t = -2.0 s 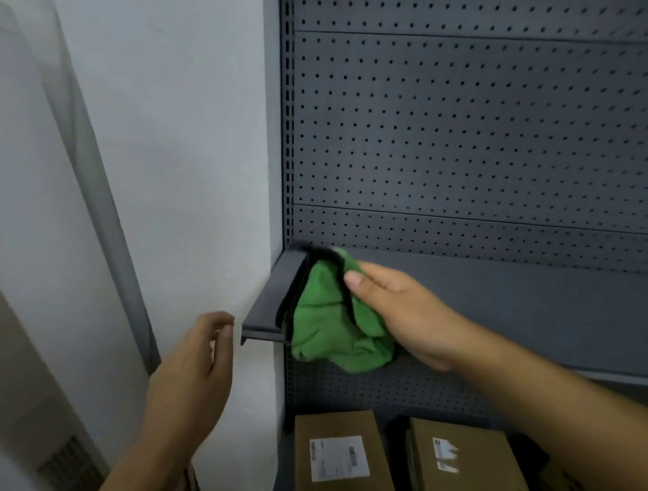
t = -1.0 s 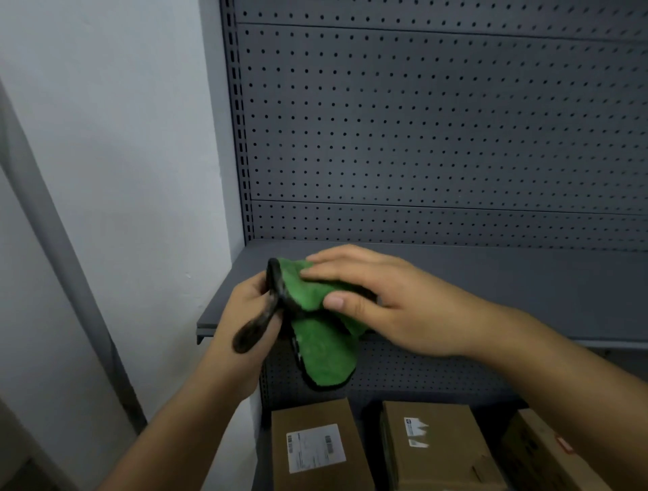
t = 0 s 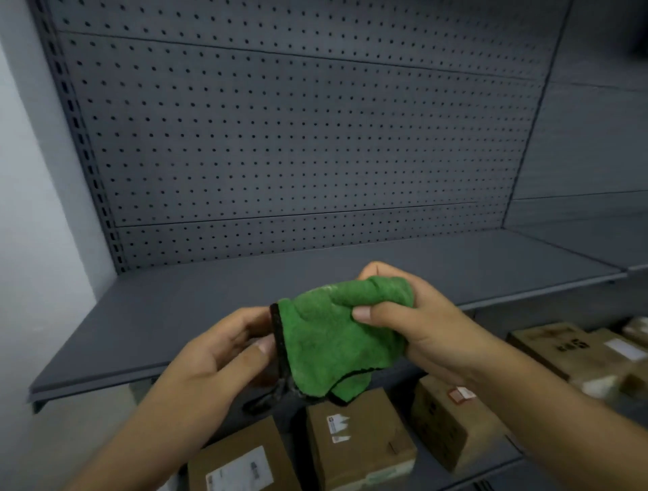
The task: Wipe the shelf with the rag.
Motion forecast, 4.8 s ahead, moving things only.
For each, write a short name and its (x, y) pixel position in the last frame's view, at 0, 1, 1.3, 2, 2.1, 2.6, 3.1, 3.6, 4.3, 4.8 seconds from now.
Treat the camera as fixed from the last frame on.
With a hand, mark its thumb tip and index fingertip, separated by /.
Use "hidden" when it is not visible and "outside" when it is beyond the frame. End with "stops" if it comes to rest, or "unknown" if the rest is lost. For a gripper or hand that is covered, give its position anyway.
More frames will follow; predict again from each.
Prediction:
green rag with black trim: (336, 336) outside outside outside outside outside outside outside outside outside
left hand: (279, 331)/(298, 316) outside outside outside outside outside outside outside outside outside
right hand: (353, 310)/(370, 303) outside outside outside outside outside outside outside outside outside

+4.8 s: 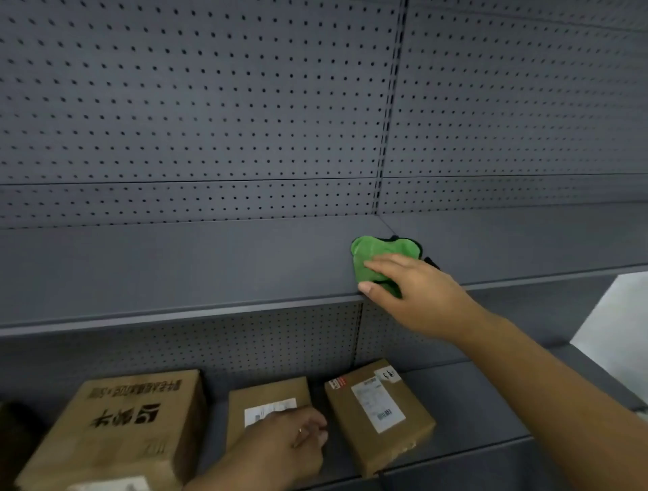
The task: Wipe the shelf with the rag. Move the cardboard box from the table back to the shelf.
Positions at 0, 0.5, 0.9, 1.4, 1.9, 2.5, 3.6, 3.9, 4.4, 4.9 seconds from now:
left hand: (328, 436)/(332, 432) (348, 430)/(350, 432) (418, 434)/(427, 443) outside outside unknown
right hand: (363, 283)/(367, 260) (448, 301)/(441, 278) outside unknown

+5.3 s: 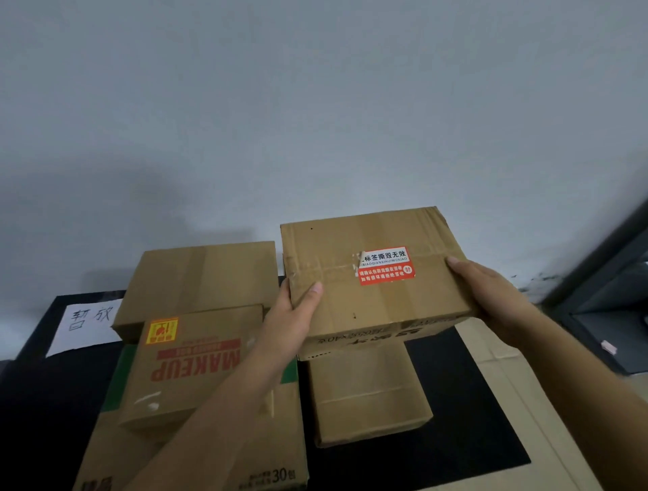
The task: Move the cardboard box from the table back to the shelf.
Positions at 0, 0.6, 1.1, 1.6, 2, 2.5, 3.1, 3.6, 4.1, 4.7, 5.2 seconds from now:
cardboard box with black Chinese print and red-white sticker: (373, 278) (222, 221) outside hidden hidden hidden hidden hidden hidden hidden hidden
left hand: (319, 279)/(312, 270) (106, 252)/(110, 236) unknown
right hand: (448, 256)/(439, 267) (316, 180)/(307, 196) outside unknown

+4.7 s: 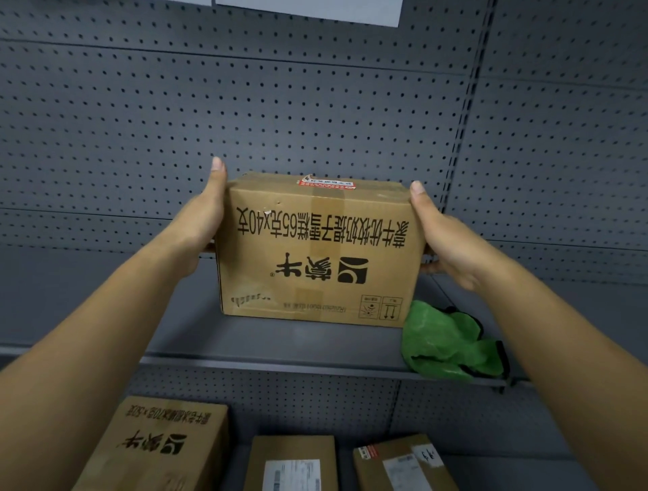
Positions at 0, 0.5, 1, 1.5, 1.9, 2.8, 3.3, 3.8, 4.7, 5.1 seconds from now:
left hand: (223, 150)/(241, 195) (236, 165)/(249, 201) (210, 188)/(213, 212) (274, 265)/(273, 273) (421, 363)/(411, 357) unknown
right hand: (415, 181)/(385, 217) (413, 184)/(390, 218) (398, 188)/(418, 165) (385, 244)/(388, 229) (574, 378)/(560, 357) unknown

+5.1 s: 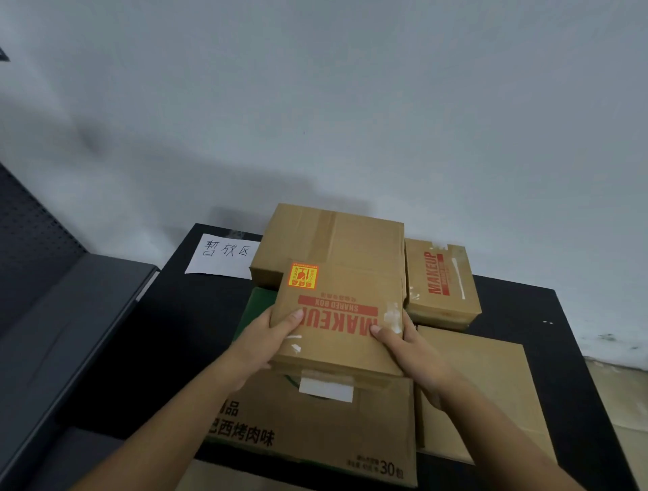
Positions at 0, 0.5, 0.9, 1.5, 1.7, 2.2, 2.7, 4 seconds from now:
small MAKEUP cardboard box with yellow sticker: (339, 322) (305, 266) (215, 247) outside outside hidden hidden hidden
left hand: (301, 312)/(301, 310) (258, 257)/(263, 257) (147, 243)/(159, 243) outside unknown
right hand: (373, 326)/(380, 303) (342, 266)/(357, 248) (257, 237)/(271, 210) outside outside unknown

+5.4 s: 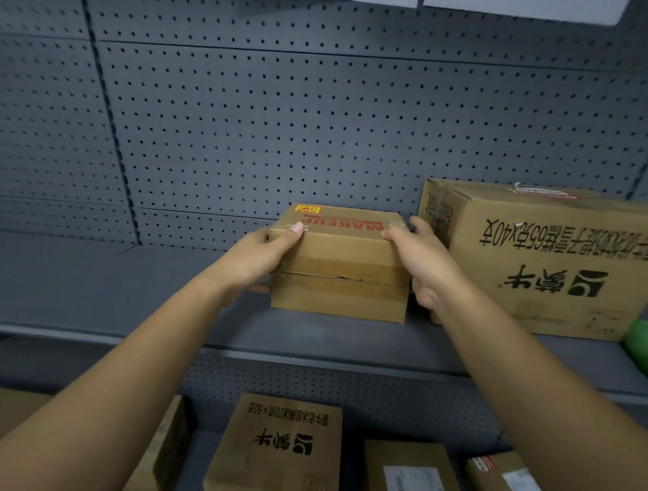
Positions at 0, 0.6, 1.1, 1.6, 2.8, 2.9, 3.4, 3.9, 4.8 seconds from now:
small MAKEUP cardboard box with yellow sticker: (341, 261) (339, 261) (323, 266) (323, 266) hidden hidden hidden hidden hidden
left hand: (301, 218)/(294, 233) (288, 224)/(271, 216) (324, 267)/(319, 267) (561, 392)/(533, 376) unknown
right hand: (387, 227)/(409, 218) (384, 219)/(387, 211) (385, 261)/(384, 253) outside unknown

